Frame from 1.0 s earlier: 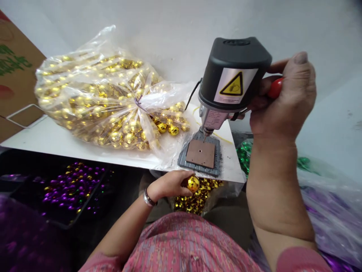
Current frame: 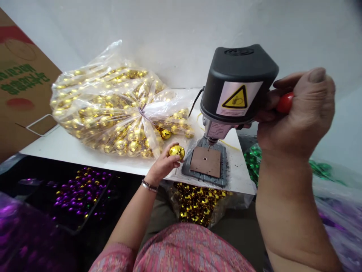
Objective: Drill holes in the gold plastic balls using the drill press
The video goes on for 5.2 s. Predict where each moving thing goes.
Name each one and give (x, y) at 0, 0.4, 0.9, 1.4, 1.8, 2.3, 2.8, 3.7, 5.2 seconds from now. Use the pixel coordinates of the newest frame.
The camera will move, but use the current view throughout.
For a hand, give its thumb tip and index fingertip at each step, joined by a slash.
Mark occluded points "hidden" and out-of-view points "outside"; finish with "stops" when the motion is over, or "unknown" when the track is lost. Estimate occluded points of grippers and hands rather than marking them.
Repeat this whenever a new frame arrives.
drill press lever with red knob: (286, 103) (280, 87) (283, 83) (282, 83) (286, 97) (263, 150) (253, 156) (285, 103) (278, 116)
gold plastic ball: (177, 153) (180, 164) (200, 155) (207, 155) (208, 155) (208, 154) (207, 155) (201, 160) hidden
left hand: (181, 155)/(179, 143) (175, 160)/(180, 154) (203, 160)/(200, 150) (206, 163)/(206, 146) (208, 163)/(207, 146) (208, 163)/(209, 149) (209, 164)/(209, 149) (204, 169)/(203, 152) (168, 137)/(169, 131)
right hand: (323, 61)/(276, 87) (301, 47)/(282, 71) (346, 10)/(277, 70) (342, 17)/(275, 69) (302, 62)/(279, 80) (261, 134)/(251, 128) (258, 148)/(250, 141) (307, 71)/(279, 80) (293, 90)/(268, 99)

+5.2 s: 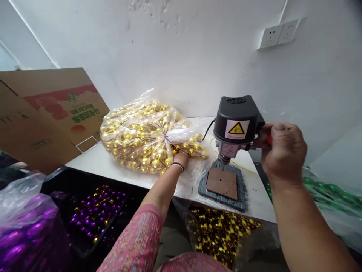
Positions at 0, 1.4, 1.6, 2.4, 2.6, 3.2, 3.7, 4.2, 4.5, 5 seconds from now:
drill press lever with red knob: (270, 140) (270, 119) (270, 119) (267, 164) (264, 167) (257, 177) (273, 142) (271, 146) (271, 147) (271, 150)
gold plastic ball: hidden (219, 172) (221, 175) (223, 175) (223, 175) (223, 176) (220, 183) hidden hidden hidden
left hand: (186, 158)/(186, 152) (223, 179)/(219, 167) (224, 182)/(220, 167) (226, 184)/(224, 169) (226, 185)/(224, 169) (227, 184)/(224, 170) (222, 193)/(221, 175) (192, 165)/(195, 161) (181, 165)/(181, 162) (200, 159)/(205, 159)
right hand: (274, 125)/(263, 129) (297, 91)/(265, 113) (295, 93)/(266, 113) (266, 150)/(254, 154) (267, 157)/(254, 156) (263, 169)/(253, 168) (284, 124)/(263, 134) (282, 130)/(262, 137) (281, 132)/(264, 140) (281, 136)/(265, 140)

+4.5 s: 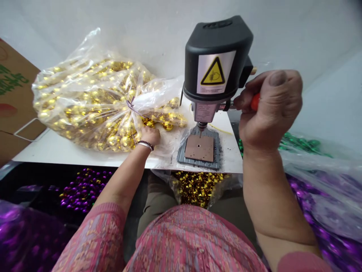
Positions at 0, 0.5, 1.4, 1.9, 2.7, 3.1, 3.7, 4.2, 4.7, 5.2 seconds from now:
drill press lever with red knob: (256, 102) (256, 106) (260, 58) (261, 56) (244, 125) (239, 132) (238, 138) (260, 81) (261, 86) (256, 93)
gold plastic ball: hidden (181, 140) (192, 140) (200, 142) (201, 143) (200, 143) (201, 142) (191, 150) (189, 170) hidden
left hand: (157, 138)/(158, 135) (173, 130)/(181, 128) (197, 142)/(192, 133) (201, 150)/(200, 134) (203, 151)/(201, 135) (202, 150)/(202, 135) (202, 150)/(201, 135) (196, 158)/(191, 142) (188, 175)/(190, 160) (172, 146)/(176, 140)
right hand: (277, 73)/(248, 92) (277, 78)/(249, 93) outside/(255, 47) outside/(255, 46) (239, 113)/(231, 108) (239, 125)/(234, 117) (233, 126)/(230, 125) (274, 44)/(256, 67) (275, 50)/(261, 72) (274, 62)/(248, 85)

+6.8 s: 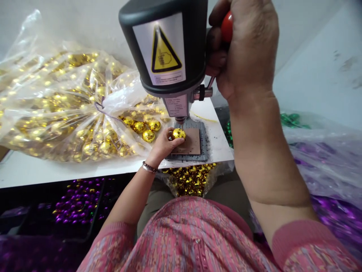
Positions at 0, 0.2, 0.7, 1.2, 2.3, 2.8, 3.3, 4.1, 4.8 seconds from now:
drill press lever with red knob: (227, 27) (228, 28) (229, 30) (219, 122) (226, 98) (227, 42) (223, 45) (226, 42) (230, 24)
gold plastic ball: (179, 135) (183, 136) (185, 136) (185, 136) (185, 136) (178, 155) (181, 183) hidden hidden
gold plastic ball: (148, 136) (148, 136) (148, 136) (148, 136) (148, 136) (148, 136) (148, 136) (163, 137) (180, 135)
left hand: (183, 139)/(177, 130) (186, 142)/(181, 129) (189, 144)/(184, 129) (188, 145)/(184, 129) (189, 145)/(184, 130) (181, 164)/(177, 146) (177, 170)/(174, 155) (163, 139)/(165, 132) (185, 138)/(181, 130)

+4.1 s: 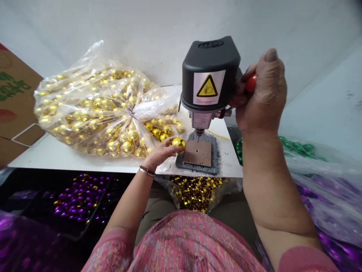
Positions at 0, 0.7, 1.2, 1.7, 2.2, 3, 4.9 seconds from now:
drill press lever with red knob: (251, 83) (254, 73) (254, 76) (240, 136) (233, 145) (250, 99) (251, 96)
gold plastic ball: (179, 144) (194, 145) (198, 147) (199, 148) (199, 147) (197, 150) hidden
gold plastic ball: (164, 138) (164, 138) (164, 138) (164, 138) (164, 138) (164, 138) (179, 150)
left hand: (180, 146)/(180, 140) (199, 148)/(195, 141) (201, 154)/(197, 140) (200, 155)/(197, 140) (201, 155)/(198, 140) (201, 158)/(198, 144) (183, 154)/(180, 140)
right hand: (287, 30)/(250, 77) outside/(249, 67) (299, 14)/(251, 71) (244, 123)/(235, 134) (241, 140)/(231, 144) (279, 66)/(246, 100) (288, 51)/(252, 90)

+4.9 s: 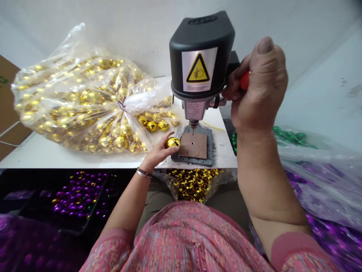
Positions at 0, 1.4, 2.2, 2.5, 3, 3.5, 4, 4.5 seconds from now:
drill press lever with red knob: (245, 80) (248, 52) (235, 129) (229, 135) (225, 141) (244, 77) stops
gold plastic ball: (174, 144) (193, 140) (194, 139) (194, 139) (194, 140) (189, 148) hidden hidden
left hand: (178, 147)/(174, 134) (198, 145)/(195, 135) (198, 146)/(194, 134) (197, 147)/(194, 134) (197, 147)/(195, 134) (190, 157)/(188, 139) (172, 143)/(175, 139) (171, 129)/(169, 121)
right hand: (289, 17)/(246, 74) outside/(242, 46) (232, 121)/(225, 128) (231, 130)/(222, 134) (232, 136)/(221, 139) (289, 8)/(244, 71) (284, 18)/(243, 71) (276, 25)/(243, 72)

